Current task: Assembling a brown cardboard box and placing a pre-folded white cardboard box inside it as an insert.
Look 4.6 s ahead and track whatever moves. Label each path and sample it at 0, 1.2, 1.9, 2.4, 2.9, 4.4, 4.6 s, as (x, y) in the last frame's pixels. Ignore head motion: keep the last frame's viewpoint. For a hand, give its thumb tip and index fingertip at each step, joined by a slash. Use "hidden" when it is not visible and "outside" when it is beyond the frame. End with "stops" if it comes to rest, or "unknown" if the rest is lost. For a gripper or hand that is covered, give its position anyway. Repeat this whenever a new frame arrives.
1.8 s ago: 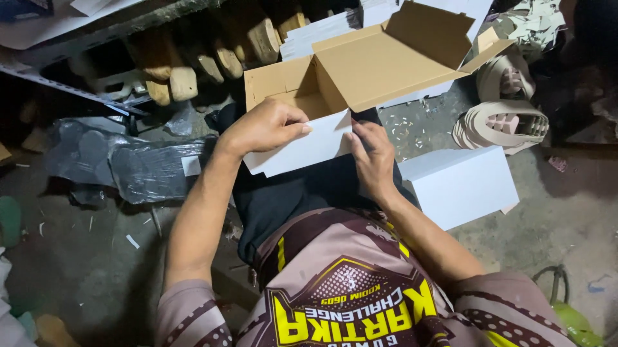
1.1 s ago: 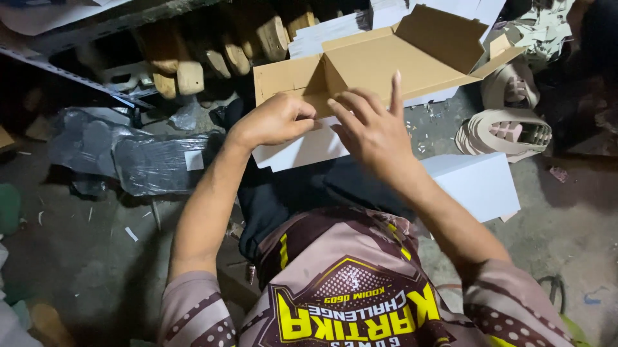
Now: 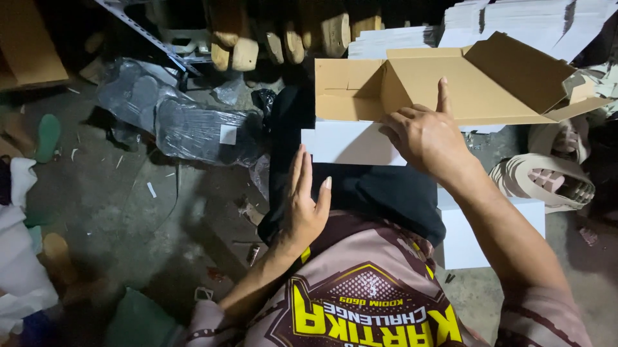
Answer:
white cardboard shoe box with brown interior and hinged lid: (391, 101) (396, 98) (400, 100) (400, 99) (398, 100) (402, 114) (404, 114)
left hand: (328, 180)/(309, 150) (319, 170)/(309, 158) (316, 166)/(314, 157) (319, 163)/(320, 156) (316, 161)/(317, 158) (312, 163)/(308, 152) (313, 153)/(315, 145)
right hand: (386, 131)/(390, 126) (432, 187)/(440, 181) (414, 169)/(416, 159) (414, 166)/(413, 159) (413, 166)/(411, 159) (418, 172)/(424, 156) (426, 164)/(424, 152)

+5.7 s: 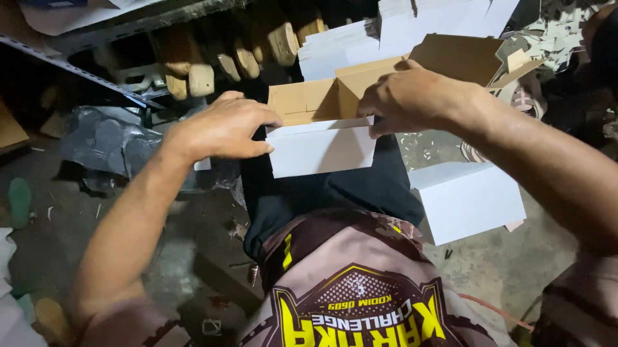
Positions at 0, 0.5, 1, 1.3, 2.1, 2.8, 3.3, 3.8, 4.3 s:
left hand: (271, 151)/(281, 126) (266, 145)/(276, 118) (270, 147)/(269, 140) (269, 145)/(269, 149) (270, 149)/(275, 132) (271, 141)/(271, 130) (270, 152)/(260, 139) (275, 156)/(270, 152) (260, 66)/(255, 69)
right hand: (374, 135)/(370, 122) (366, 125)/(376, 95) (376, 135)/(375, 123) (375, 133)/(368, 122) (369, 132)/(362, 115) (366, 130)/(354, 114) (380, 143)/(382, 131) (360, 157)/(365, 147) (308, 150)/(310, 130)

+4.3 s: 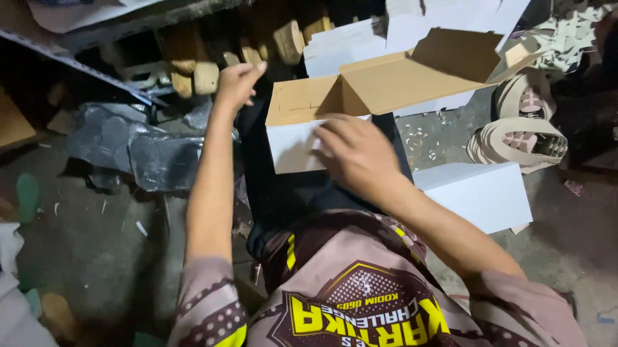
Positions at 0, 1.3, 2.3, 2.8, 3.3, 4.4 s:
white cardboard shoe box with brown interior and hinged lid: (348, 101) (313, 92) (316, 101) (311, 99) stops
left hand: (263, 66)/(258, 69) (267, 183)/(249, 181) (273, 186)/(254, 184) (279, 182)/(260, 180) (387, 174)/(388, 164) (391, 174)/(386, 174)
right hand: (312, 151)/(314, 131) (403, 143)/(395, 143) (399, 162)/(400, 165) (391, 162)/(395, 165) (394, 161)/(396, 161) (382, 89)/(391, 82)

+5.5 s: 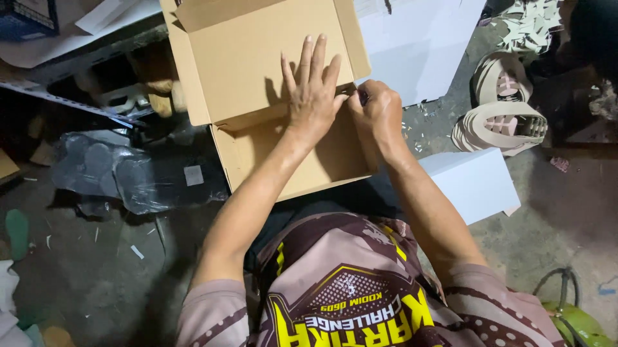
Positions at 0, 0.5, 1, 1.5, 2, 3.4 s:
left hand: (342, 96)/(338, 58) (330, 71)/(355, 30) (239, 54)/(215, 22) (191, 91)/(190, 88) (189, 97)/(192, 89) (175, 97)/(171, 83)
right hand: (357, 96)/(362, 100) (353, 97)/(358, 102) (353, 94)/(358, 99) (345, 95)/(350, 95) (352, 46)/(348, 44) (356, 53)/(356, 43)

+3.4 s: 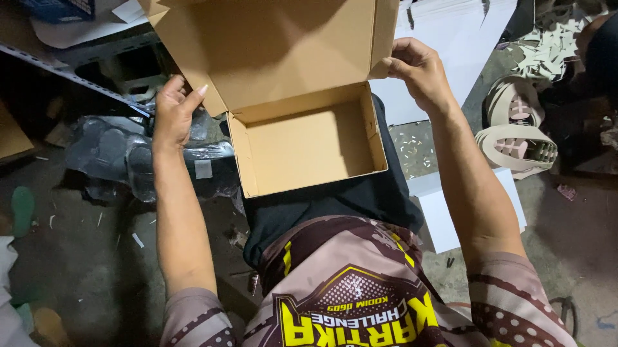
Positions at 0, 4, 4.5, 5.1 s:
left hand: (206, 87)/(204, 74) outside outside outside
right hand: (384, 61)/(386, 51) outside outside outside

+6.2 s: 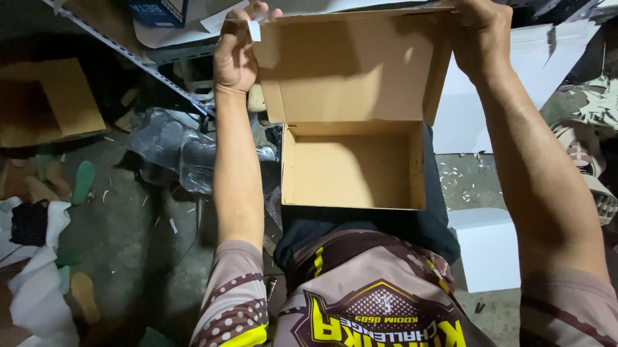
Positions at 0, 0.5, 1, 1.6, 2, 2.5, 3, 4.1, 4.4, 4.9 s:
white cardboard shoe box with brown interior and hinged lid: (353, 118) (353, 119) (354, 119) (355, 118) (356, 120) (371, 124) (366, 127) (361, 125) (360, 131) (362, 134)
left hand: (237, 36)/(246, 23) (271, 26)/(283, 25) (284, 34)/(288, 13) (262, 40)/(275, 19) (271, 34)/(278, 10) (280, 41)/(286, 28) (278, 45)/(277, 27) (271, 40)/(273, 25) (279, 36)/(273, 33) (270, 50)/(282, 40)
right hand: (449, 18)/(438, 8) (439, 14)/(453, 24) (460, 26)/(462, 31) (457, 20)/(462, 30) (460, 32)/(471, 36) (455, 23)/(468, 37) (442, 27)/(458, 34) (447, 29)/(458, 37) (444, 29)/(461, 35) (452, 35)/(451, 30)

